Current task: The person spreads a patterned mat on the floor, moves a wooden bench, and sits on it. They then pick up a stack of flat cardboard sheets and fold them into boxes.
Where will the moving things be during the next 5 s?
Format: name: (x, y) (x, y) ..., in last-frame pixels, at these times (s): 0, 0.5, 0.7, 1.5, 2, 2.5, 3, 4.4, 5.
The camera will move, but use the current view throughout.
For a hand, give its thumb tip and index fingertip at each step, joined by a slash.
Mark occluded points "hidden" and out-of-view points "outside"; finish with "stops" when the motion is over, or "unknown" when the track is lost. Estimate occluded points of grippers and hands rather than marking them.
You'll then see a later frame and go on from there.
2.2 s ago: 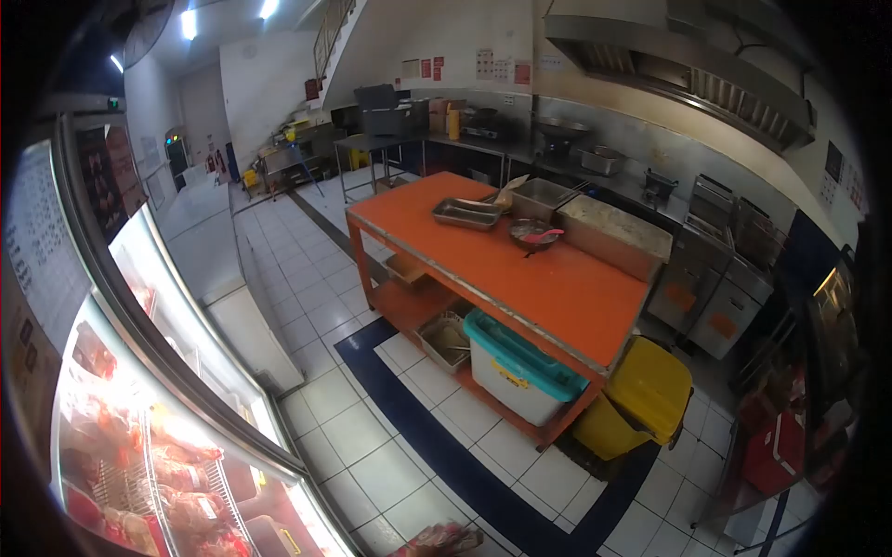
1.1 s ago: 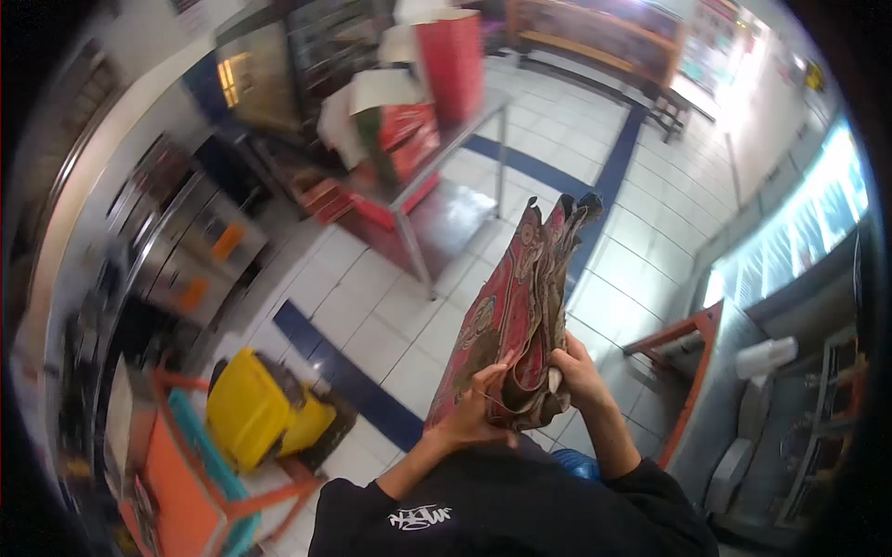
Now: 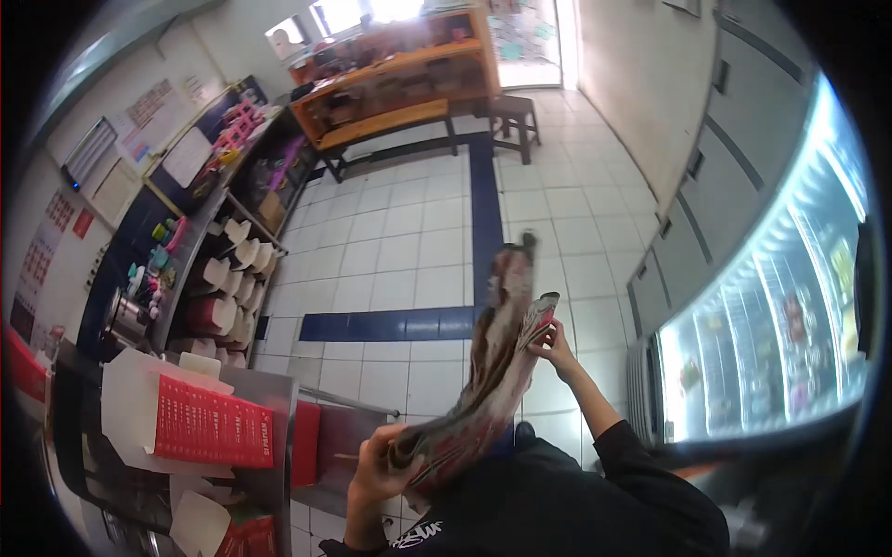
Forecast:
red patterned mat: (488, 376) (505, 188) (538, 116) (600, 67) (602, 56) (602, 40) (607, 119) (591, 163) (596, 245)
left hand: (421, 453)/(403, 423) (454, 176)/(431, 145) (496, 103)/(473, 79) (562, 72)/(557, 63) (556, 62)/(552, 60) (567, 32)/(566, 30) (599, 126)/(601, 125) (498, 339)/(491, 341) (516, 188)/(527, 197)
right hand: (530, 339)/(550, 312) (573, 217)/(578, 205) (605, 143)/(610, 138) (618, 52)/(617, 49) (629, 38)/(628, 36) (659, 42)/(662, 40) (682, 144)/(679, 144) (616, 202)/(617, 205) (592, 181)/(593, 186)

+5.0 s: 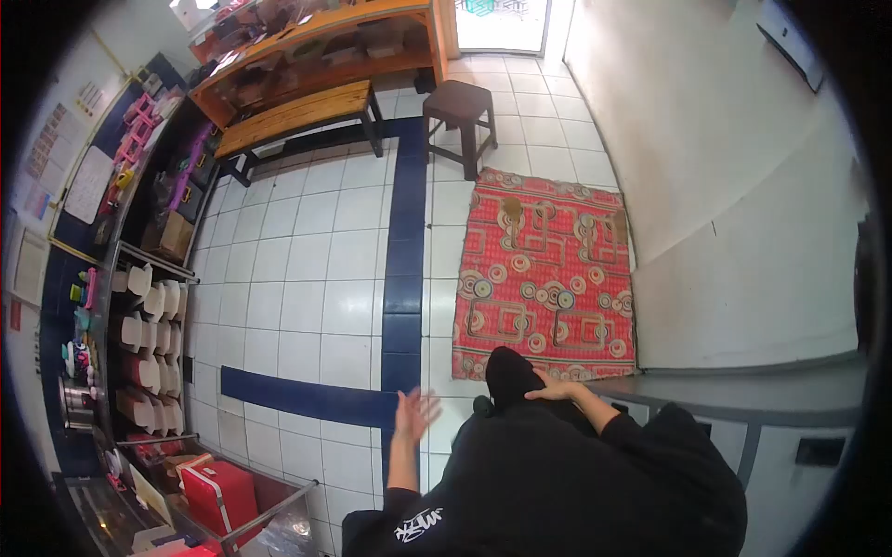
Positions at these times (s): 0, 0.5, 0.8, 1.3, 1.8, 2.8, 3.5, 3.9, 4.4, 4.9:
wooden bench: (294, 118) (294, 118) (294, 118) (294, 118) (294, 118) (294, 118) (340, 132) (317, 139) (368, 115) (364, 119)
left hand: (398, 388)/(419, 383) (467, 20)/(443, 24) outside outside (344, 1)/outside (386, 19)/(388, 21) (370, 76)/(368, 82) (364, 95)/(357, 103) (410, 68)/(410, 76) (354, 51)/(358, 48)
right hand: (525, 393)/(533, 366) (552, 298)/(557, 302) (536, 206)/(537, 208) (466, 144)/(468, 149) (462, 110)/(466, 113) outside (394, 30)/(401, 30) (363, 90)/(376, 96) (410, 74)/(422, 77) (347, 81)/(353, 78)

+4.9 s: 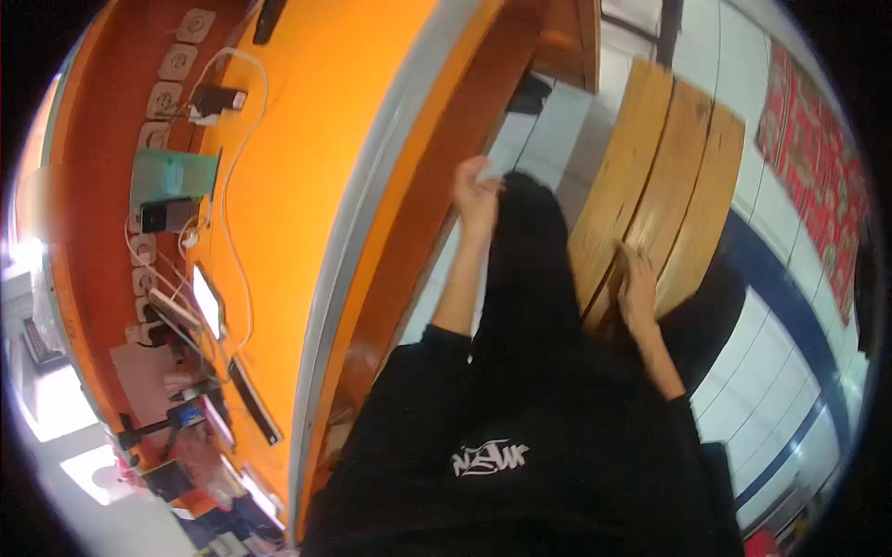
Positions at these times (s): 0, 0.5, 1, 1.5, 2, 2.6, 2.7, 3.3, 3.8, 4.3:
stack of flat white cardboard box sheets: hidden (336, 204) (336, 204) (336, 204) (336, 199) (335, 202) (334, 203) (336, 185) (325, 196) (336, 233)
left hand: (494, 173)/(488, 156) (353, 249)/(359, 250) (358, 226)/(342, 225) (360, 199)/(344, 194) (355, 197)/(339, 193) (354, 197)/(343, 188) (352, 197)/(343, 188) (354, 183)/(331, 167) (338, 205)/(324, 189) (300, 261)/(287, 260)
right hand: (629, 263)/(629, 239) (625, 293)/(624, 278) (622, 262)/(627, 256) (636, 246)/(636, 248) (637, 247)/(638, 248) (637, 247)/(638, 247) (637, 248)/(638, 248) (637, 248)/(637, 248) (637, 247)/(638, 247) (640, 235)/(630, 237)

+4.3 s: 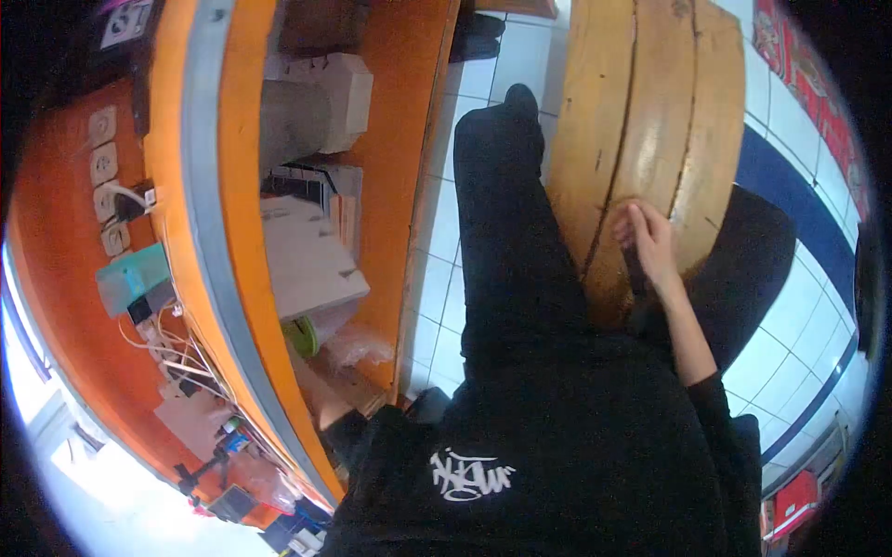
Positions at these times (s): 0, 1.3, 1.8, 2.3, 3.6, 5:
stack of flat white cardboard box sheets: (307, 258) hidden (641, 96) (637, 126) (618, 87) (624, 118)

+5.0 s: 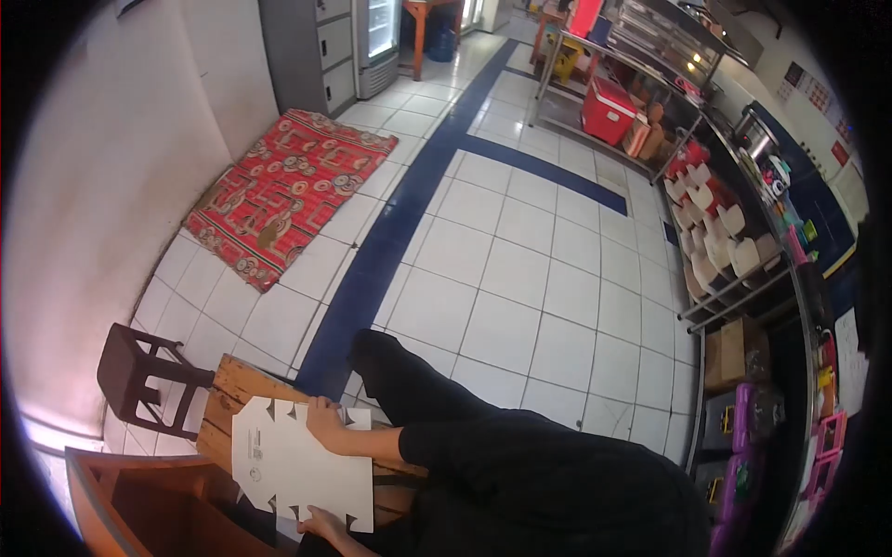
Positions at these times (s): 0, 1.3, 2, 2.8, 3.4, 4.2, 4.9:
stack of flat white cardboard box sheets: (302, 464) (264, 476) (301, 480) (297, 462) (300, 464) (298, 472) (296, 473)
left hand: (308, 502)/(303, 513) (295, 523)/(292, 525) (321, 508)/(325, 500) (300, 483)/(291, 498) (296, 501)/(290, 497) (360, 526)/(343, 536) (341, 523)/(333, 529)
right hand: (319, 411)/(321, 399) (297, 429)/(286, 415) (310, 453)/(293, 434) (316, 431)/(318, 409) (330, 433)/(337, 416) (343, 459)/(313, 457) (355, 439)/(351, 413)

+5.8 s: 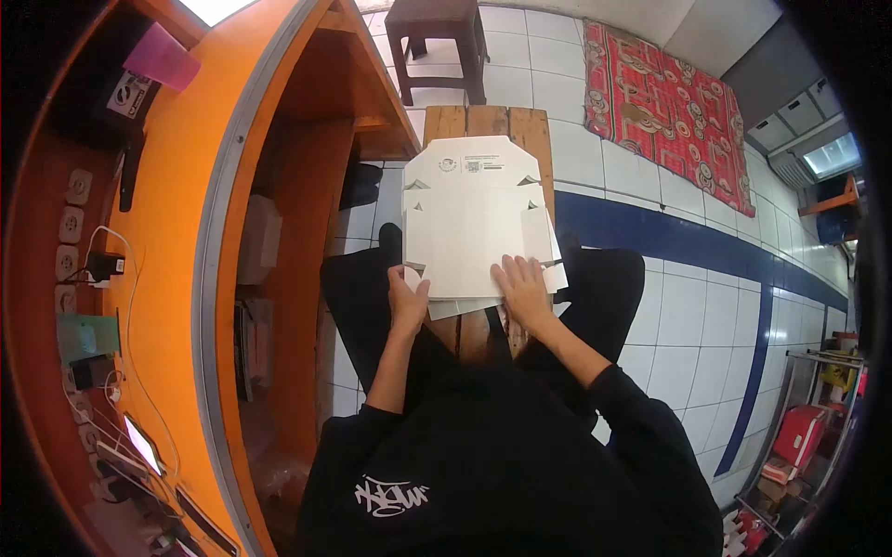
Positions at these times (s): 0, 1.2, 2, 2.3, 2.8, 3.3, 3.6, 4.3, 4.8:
stack of flat white cardboard box sheets: (477, 223) (475, 228) (474, 243) (474, 244) (478, 240) stops
left hand: (425, 278)/(406, 265) (453, 298)/(455, 291) (431, 259)/(413, 234) (426, 248)/(401, 238) (428, 237)/(412, 228) (430, 240)/(424, 228) (430, 234)/(423, 225) (458, 231)/(453, 221) (444, 232)/(440, 232)
right hand: (506, 286)/(500, 262) (524, 297)/(512, 282) (517, 218)/(527, 213) (495, 217)/(496, 218) (523, 224)/(542, 210) stops

